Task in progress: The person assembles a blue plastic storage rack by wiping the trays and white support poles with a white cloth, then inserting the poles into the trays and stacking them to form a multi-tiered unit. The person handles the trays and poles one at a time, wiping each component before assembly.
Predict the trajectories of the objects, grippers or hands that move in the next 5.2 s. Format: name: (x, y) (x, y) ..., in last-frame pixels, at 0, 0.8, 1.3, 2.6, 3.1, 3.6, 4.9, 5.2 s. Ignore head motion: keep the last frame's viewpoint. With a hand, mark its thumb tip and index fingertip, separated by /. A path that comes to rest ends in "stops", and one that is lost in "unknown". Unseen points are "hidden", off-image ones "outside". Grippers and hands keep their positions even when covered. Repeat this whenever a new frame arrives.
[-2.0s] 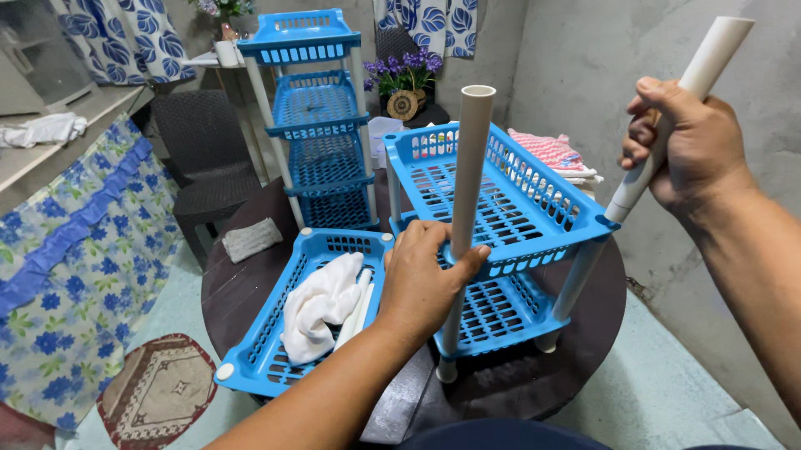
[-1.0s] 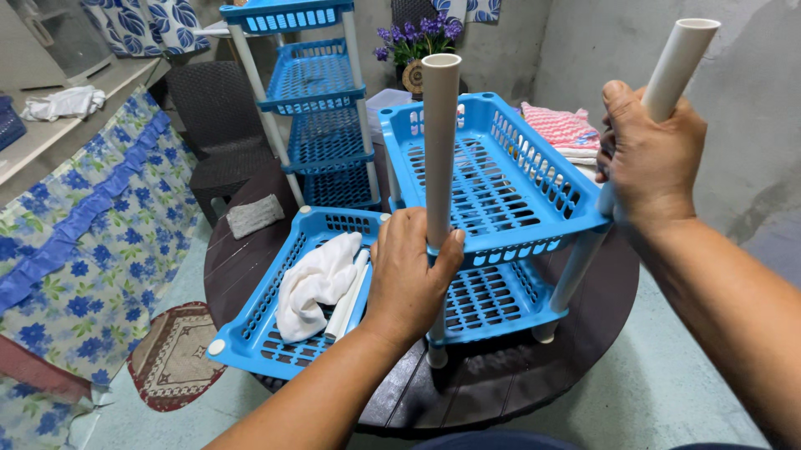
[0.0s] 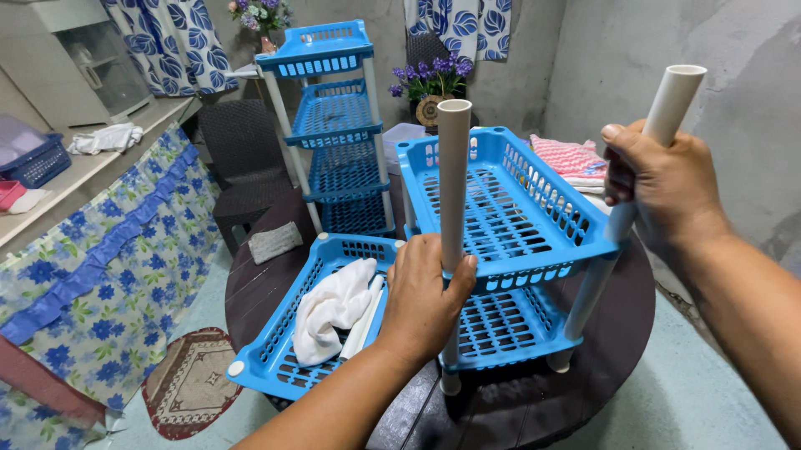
white support pole: (651, 153) (665, 179) stops
white support pole: (359, 318) (359, 318) (359, 318) (337, 283) (328, 303) (324, 300) (303, 276) (306, 276)
white cloth: (330, 307) (313, 302) (324, 301) (313, 302) (320, 255) (288, 293) (262, 322) (251, 336)
left hand: (473, 264)/(453, 256) (365, 306)/(350, 277) (312, 291)/(324, 280) (326, 314)/(343, 311) (283, 322)/(323, 305) (293, 270)/(305, 282) (292, 213)/(312, 222) (292, 219)/(311, 226)
right hand: (609, 130)/(616, 151) (631, 273)/(653, 274) (362, 330)/(372, 315) (311, 286)/(336, 264) (346, 226)/(342, 228) (295, 265)/(299, 261) (266, 305)/(291, 288) (268, 308)/(293, 287)

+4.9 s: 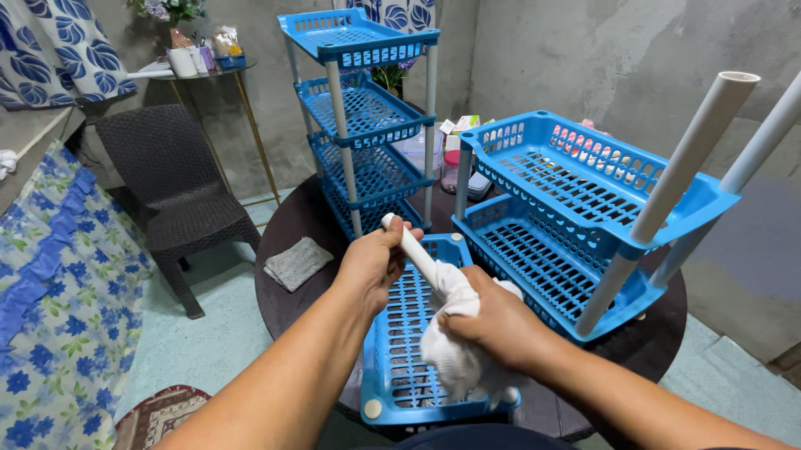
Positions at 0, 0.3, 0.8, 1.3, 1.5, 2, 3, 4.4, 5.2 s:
white support pole: (438, 281) (441, 280) (448, 284) (469, 297) (426, 250) (410, 219) (465, 64) (469, 84) (473, 84)
white cloth: (461, 337) (453, 355) (477, 339) (491, 253) (460, 280) (463, 344) (453, 315) stops
left hand: (398, 216)/(411, 224) (398, 223)/(409, 228) (406, 230)/(410, 240) (457, 314)/(467, 312) (451, 265)/(461, 258) (427, 239)/(424, 226) (472, 94)/(458, 83) (481, 73)/(471, 90) (480, 87)/(470, 103)
right hand: (446, 319)/(447, 296) (446, 321)/(448, 294) (461, 319)/(461, 297) (522, 213)/(499, 218) (481, 244)/(469, 238) (460, 301)/(455, 288) (637, 217)/(637, 210) (630, 232)/(641, 230) (627, 229)/(643, 228)

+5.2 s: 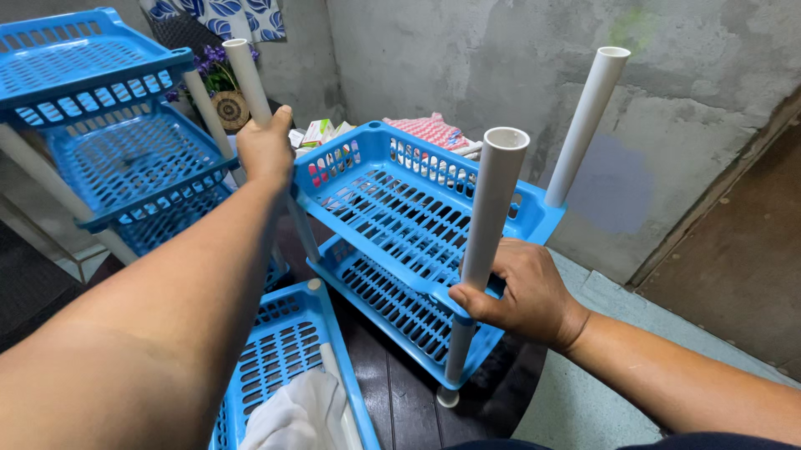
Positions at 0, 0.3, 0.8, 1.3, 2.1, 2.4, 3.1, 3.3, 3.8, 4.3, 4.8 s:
white support pole: (338, 394) (338, 394) (338, 394) (338, 394) (338, 394) (338, 394) (356, 398) (377, 425) (262, 387) (229, 374) outside
white cloth: (298, 416) (298, 416) (298, 416) (298, 416) outside outside (366, 402) (371, 389) (261, 398) outside (329, 409)
left hand: (284, 107)/(279, 128) (272, 76)/(270, 99) (293, 99)/(286, 116) (301, 158)/(275, 154) (352, 383)/(362, 369) (307, 395)/(307, 388) (339, 420)/(348, 373) (318, 437)/(343, 386) (211, 368)/(268, 365) (123, 331)/(199, 340) (207, 401)/(298, 399)
right hand: (454, 296)/(474, 284) (456, 293)/(472, 280) (457, 287)/(473, 281) (459, 290)/(474, 281) (348, 426)/(353, 370) (404, 431)/(402, 383) (340, 368)/(352, 325) (309, 349)/(322, 314) outside/(202, 430) outside (214, 395)/(220, 365)

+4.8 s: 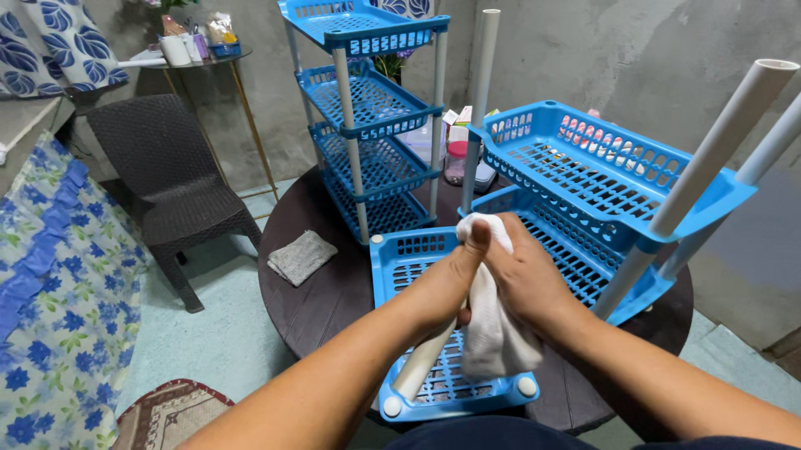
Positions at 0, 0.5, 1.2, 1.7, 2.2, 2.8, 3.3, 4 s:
white support pole: (441, 328) (437, 311) (398, 251) (496, 186) (799, 155) outside (642, 63) (556, 52)
white cloth: (494, 306) (501, 280) (464, 332) (469, 350) stops
left hand: (474, 234)/(491, 278) (453, 209)/(484, 270) (356, 191)/(373, 210) (444, 142)/(490, 145) (692, 179)/(672, 163) (564, 190)/(546, 180) (608, 165)/(594, 153) (587, 185)/(576, 172)
right hand: (477, 233)/(467, 225) (498, 218)/(485, 218) (452, 303)/(447, 268) (596, 207)/(550, 204) outside outside (643, 51)/(636, 59) (547, 49)/(548, 49)

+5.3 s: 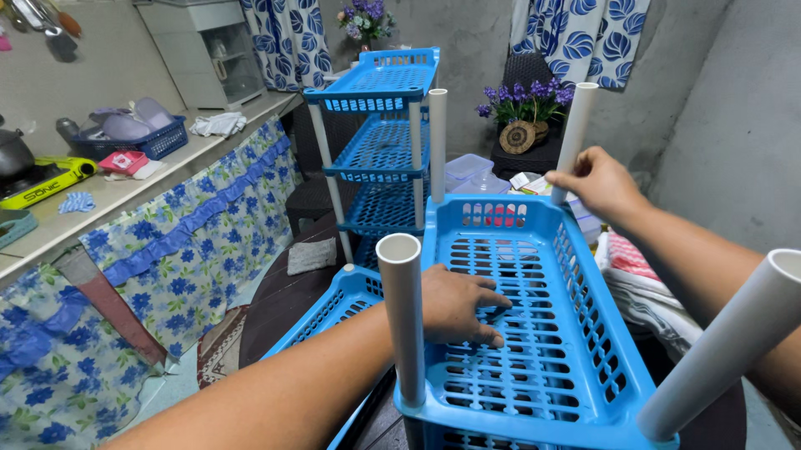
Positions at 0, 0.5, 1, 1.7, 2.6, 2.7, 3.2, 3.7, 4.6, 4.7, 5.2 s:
white cloth: (339, 417) (339, 417) (339, 417) (339, 417) (339, 417) (339, 417) (315, 387) (288, 442) (243, 343) (250, 336) (282, 371)
blue plastic tray with white corner caps: (328, 337) (328, 337) (328, 337) (328, 337) (328, 337) (328, 337) (328, 337) (347, 367) (291, 359) (292, 361) (235, 357)
left hand: (499, 349)/(507, 307) (500, 351)/(506, 307) (499, 352)/(507, 309) (499, 350)/(507, 308) (399, 269)/(399, 272) (375, 303)/(372, 307) (319, 371)/(323, 373) (304, 349)/(296, 349) (220, 375)/(238, 363) (220, 379)/(236, 368) (173, 368)/(194, 355)
right hand: (551, 174)/(572, 167) (548, 176)/(564, 164) (549, 174)/(568, 160) (558, 172)/(556, 158) (720, 161)/(705, 177) (776, 129)/(761, 146) (215, 278)/(238, 262) (300, 410)/(318, 357) (242, 354)/(231, 317) (252, 321)/(237, 292) (300, 318)/(304, 307)

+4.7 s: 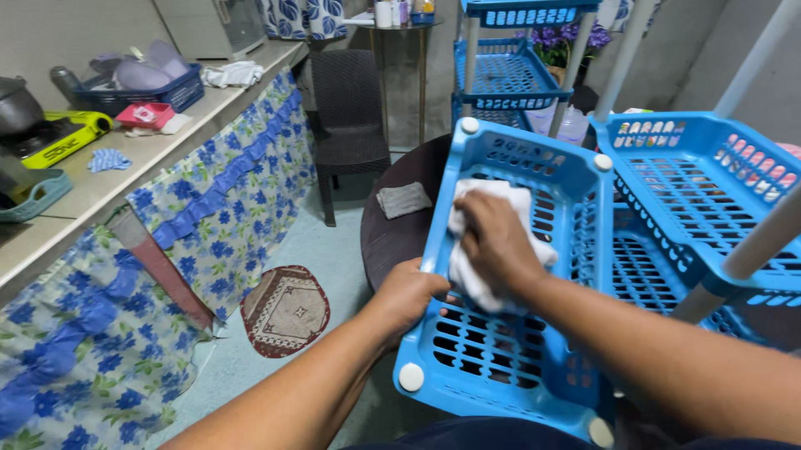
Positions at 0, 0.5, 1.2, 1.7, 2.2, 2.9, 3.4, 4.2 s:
white cloth: (494, 240) (496, 280) (481, 365) (429, 372) (517, 333) (533, 204) (475, 192) (464, 193)
blue plastic tray with white corner caps: (513, 269) (467, 265) (489, 249) (469, 234) (438, 233) (454, 246) (419, 185) (437, 238)
left hand: (448, 288)/(457, 279) (418, 276)/(431, 264) (435, 269)/(444, 258) (425, 247)/(429, 252) (394, 250)/(402, 251) (403, 229)/(387, 219) (366, 111)/(397, 134) (397, 139)/(429, 174)
right hand: (467, 233)/(458, 203) (497, 232)/(501, 221) (459, 332)/(451, 336) (432, 360)/(422, 306) (516, 317)/(502, 270) (534, 159)/(549, 148) (465, 226)/(479, 182) (432, 145)/(425, 126)

